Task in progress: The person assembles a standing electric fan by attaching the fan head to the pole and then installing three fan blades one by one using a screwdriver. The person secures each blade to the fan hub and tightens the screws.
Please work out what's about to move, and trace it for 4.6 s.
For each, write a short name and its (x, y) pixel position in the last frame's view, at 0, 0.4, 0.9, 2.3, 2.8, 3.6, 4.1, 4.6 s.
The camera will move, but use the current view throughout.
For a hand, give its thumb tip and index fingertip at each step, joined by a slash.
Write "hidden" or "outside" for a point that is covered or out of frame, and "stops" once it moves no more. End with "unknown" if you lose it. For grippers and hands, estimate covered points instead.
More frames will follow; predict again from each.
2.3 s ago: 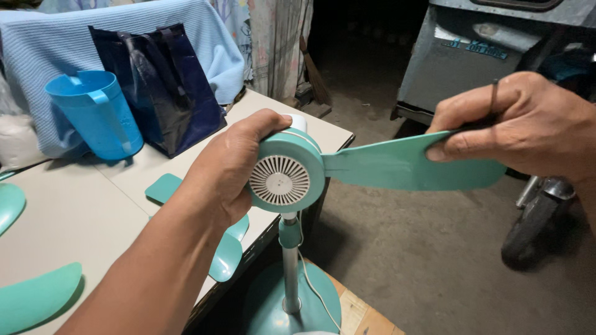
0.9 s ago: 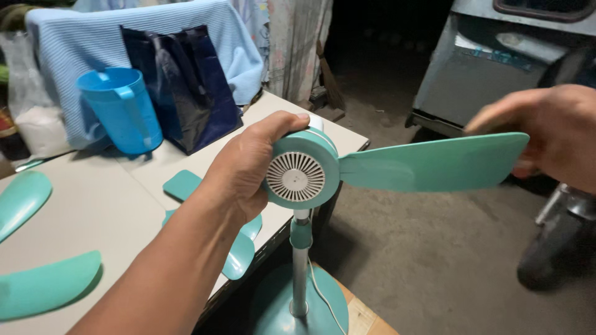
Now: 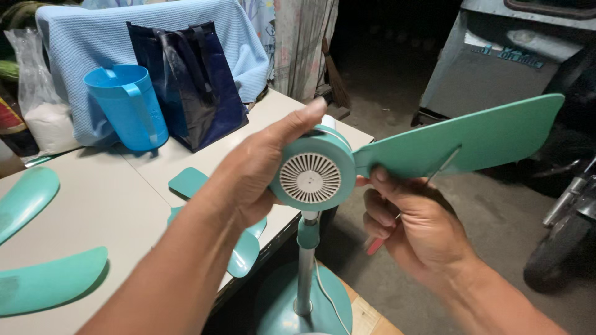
teal and white standing fan: (314, 172) (317, 185) (320, 184) (321, 178) (322, 178) (320, 176) (321, 179) (320, 182)
long teal fan blade: (461, 140) (472, 96) (473, 103) (465, 132) (475, 127) (472, 130) (469, 172) (467, 193)
red-handled screwdriver: (410, 207) (430, 168) (427, 170) (402, 198) (408, 195) (405, 196) (409, 211) (412, 234)
small metal screw: hidden hidden hidden hidden (162, 254) (202, 183) (244, 109) (305, 116)
left hand: (312, 107)/(328, 145) (332, 124)/(331, 149) (314, 117)/(332, 145) (295, 138)/(306, 142) (151, 253)/(153, 248) (147, 248)/(146, 255) (239, 120)/(248, 114) (303, 119)/(313, 104)
right hand: (383, 171)/(372, 177) (384, 156)/(375, 162) (390, 162)/(378, 176) (347, 190)/(370, 210) (351, 194)/(362, 206) (355, 195)/(363, 211) (363, 207)/(372, 226) (380, 236)/(376, 223)

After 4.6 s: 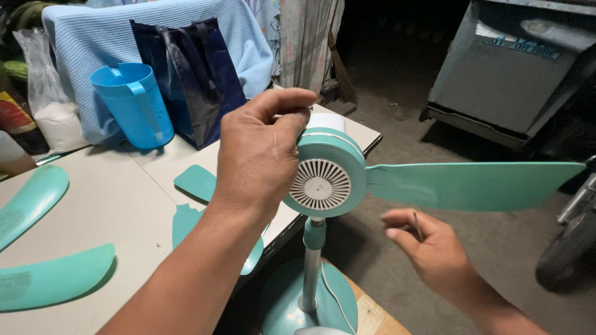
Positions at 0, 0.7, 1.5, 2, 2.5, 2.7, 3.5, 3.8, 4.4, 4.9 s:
teal and white standing fan: (325, 175) (325, 185) (306, 141) (301, 133) (301, 132) (289, 139) (278, 143) (272, 144) (300, 138) (294, 146)
long teal fan blade: (475, 186) (465, 171) (468, 166) (479, 184) (257, 59) (121, 94) (108, 116) (106, 126) (238, 89) (367, 120)
red-handled screwdriver: (418, 228) (442, 112) (428, 115) (419, 118) (429, 109) (409, 124) (391, 129) (385, 136) (394, 111) hidden
small metal screw: (310, 108) (378, 108) (372, 116) (353, 119) (369, 101) (361, 117) (332, 125) (336, 127) (336, 108) hidden
left hand: (308, 110)/(318, 95) (358, 100)/(365, 55) (354, 124)/(263, 96) (338, 128)/(269, 118) (258, 90)/(285, 110) (260, 92)/(288, 109) (244, 93)/(290, 106) (236, 94)/(285, 105) (275, 92)/(303, 110) (297, 94)/(319, 122)
right hand: (386, 230)/(382, 217) (406, 117)/(390, 111) (387, 113)/(372, 116) (375, 116)/(361, 116) (382, 106)/(379, 108) (372, 115)/(368, 119) (341, 126)/(335, 126) (341, 128)/(335, 129) (341, 115)/(342, 111) (330, 128)/(329, 119)

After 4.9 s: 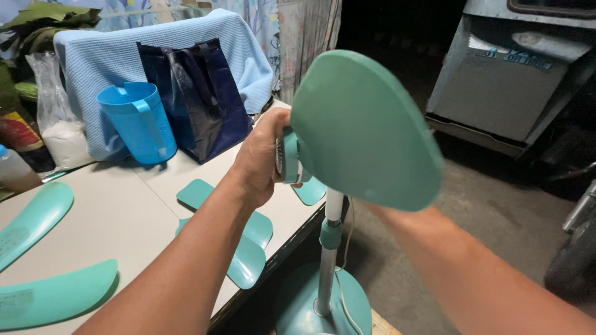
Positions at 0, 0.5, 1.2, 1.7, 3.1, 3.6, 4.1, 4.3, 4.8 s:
teal and white standing fan: (292, 156) (296, 157) (294, 155) (290, 161) (320, 148) stops
long teal fan blade: (361, 130) (399, 123) (387, 111) (368, 204) (286, 215) stops
red-handled screwdriver: hidden hidden (366, 227) (380, 173) (400, 163) (377, 155) stops
left hand: (293, 108)/(315, 133) (306, 109)/(326, 134) (298, 107)/(315, 132) (318, 124)/(336, 141) (314, 136)/(320, 130) (314, 141)/(316, 126) (316, 141)/(315, 124) (317, 141)/(315, 123) (315, 139)/(319, 124)
right hand: (325, 138)/(324, 130) (340, 129)/(342, 130) (327, 153)/(336, 181) (363, 146)/(306, 143) (389, 141)/(375, 110) (390, 156)/(383, 157) (393, 153)/(386, 155) stops

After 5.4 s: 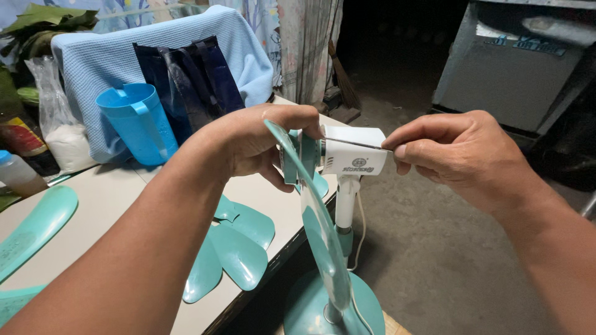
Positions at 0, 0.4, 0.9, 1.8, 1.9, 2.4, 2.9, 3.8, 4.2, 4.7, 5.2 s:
teal and white standing fan: (321, 152) (325, 153) (333, 149) (293, 159) (295, 159) (290, 157) stops
long teal fan blade: (319, 219) (323, 233) (336, 204) (334, 130) (345, 129) (344, 117) (354, 101) (338, 158) (329, 146) (333, 131) (335, 136)
red-handled screwdriver: (382, 149) (379, 151) (384, 143) (400, 126) (406, 127) (412, 124) (405, 125) (393, 128) stops
left hand: (317, 130)/(318, 144) (319, 134)/(319, 136) (321, 124)/(330, 137) (295, 107)/(327, 131) (299, 108)/(329, 131) (293, 108)/(319, 127) (300, 103)/(321, 127) (302, 108)/(326, 130) (298, 108)/(327, 123) (302, 105)/(333, 127) (301, 101)/(321, 129)
right hand: (401, 150)/(391, 149) (394, 152)/(383, 148) (393, 141)/(388, 144) (410, 118)/(407, 120) (412, 103)/(404, 116) (423, 108)/(413, 121) (411, 110)/(404, 137) (408, 116)/(402, 138) (419, 108)/(401, 135) (408, 111)/(398, 135) (401, 122)/(399, 127)

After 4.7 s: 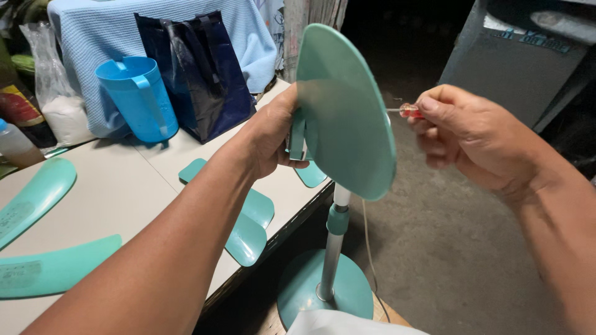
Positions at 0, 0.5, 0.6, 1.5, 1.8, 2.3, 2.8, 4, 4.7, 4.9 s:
long teal fan blade: (346, 114) (346, 120) (348, 120) (340, 121) (342, 126) (344, 128) (347, 130) (354, 111) (354, 111) (351, 116)
left hand: (316, 84)/(344, 110) (314, 81)/(331, 113) (315, 79)/(332, 114) (313, 84)/(331, 111) (315, 85)/(332, 117) (320, 83)/(331, 114) (319, 82)/(330, 114) (298, 71)/(327, 98) (292, 74)/(322, 99) (292, 75)/(321, 96)
right hand: (423, 97)/(410, 122) (415, 108)/(411, 114) (416, 107)/(411, 118) (409, 113)/(405, 138) (414, 106)/(405, 134) (413, 111)/(406, 128) (413, 117)/(411, 128) (422, 97)/(402, 128) (405, 117)/(395, 125) (410, 110)/(398, 132)

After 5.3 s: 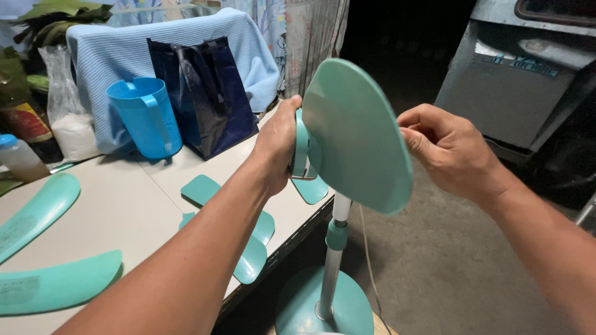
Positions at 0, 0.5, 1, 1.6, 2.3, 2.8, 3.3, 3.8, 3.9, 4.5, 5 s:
teal and white standing fan: (301, 147) (302, 148) (299, 148) (298, 152) (272, 150) (263, 168) (244, 164) (277, 148) (281, 146) (282, 143) (300, 155)
long teal fan blade: (357, 135) (364, 145) (358, 143) (357, 184) (371, 108) (340, 118) (333, 101) (380, 187) (383, 185) (398, 158) (447, 127)
long teal fan blade: (312, 191) (312, 191) (312, 191) (312, 191) (312, 191) (308, 189) (315, 179) (362, 120) (377, 95) (336, 50) (366, 20)
red-handled screwdriver: (406, 140) (418, 144) (413, 139) (407, 134) (333, 181) (329, 181) (325, 180) (402, 90) (417, 72) (413, 30) hidden
left hand: (297, 97)/(324, 120) (294, 97)/(322, 124) (295, 100)/(320, 121) (315, 106)/(326, 126) (274, 110)/(285, 130) (252, 127)/(266, 141) (232, 123)/(244, 141) (286, 123)/(254, 123) (289, 121)/(258, 119) (294, 115)/(262, 109) (308, 117)/(280, 121)
right hand: (399, 135)/(395, 136) (397, 118)/(398, 138) (397, 124)/(398, 134) (412, 134)/(403, 135) (329, 189)/(332, 192) (303, 201)/(321, 189) (327, 191)/(331, 190) (386, 101)/(384, 101) (390, 72)/(405, 80) (387, 27)/(364, 27) outside/(442, 4)

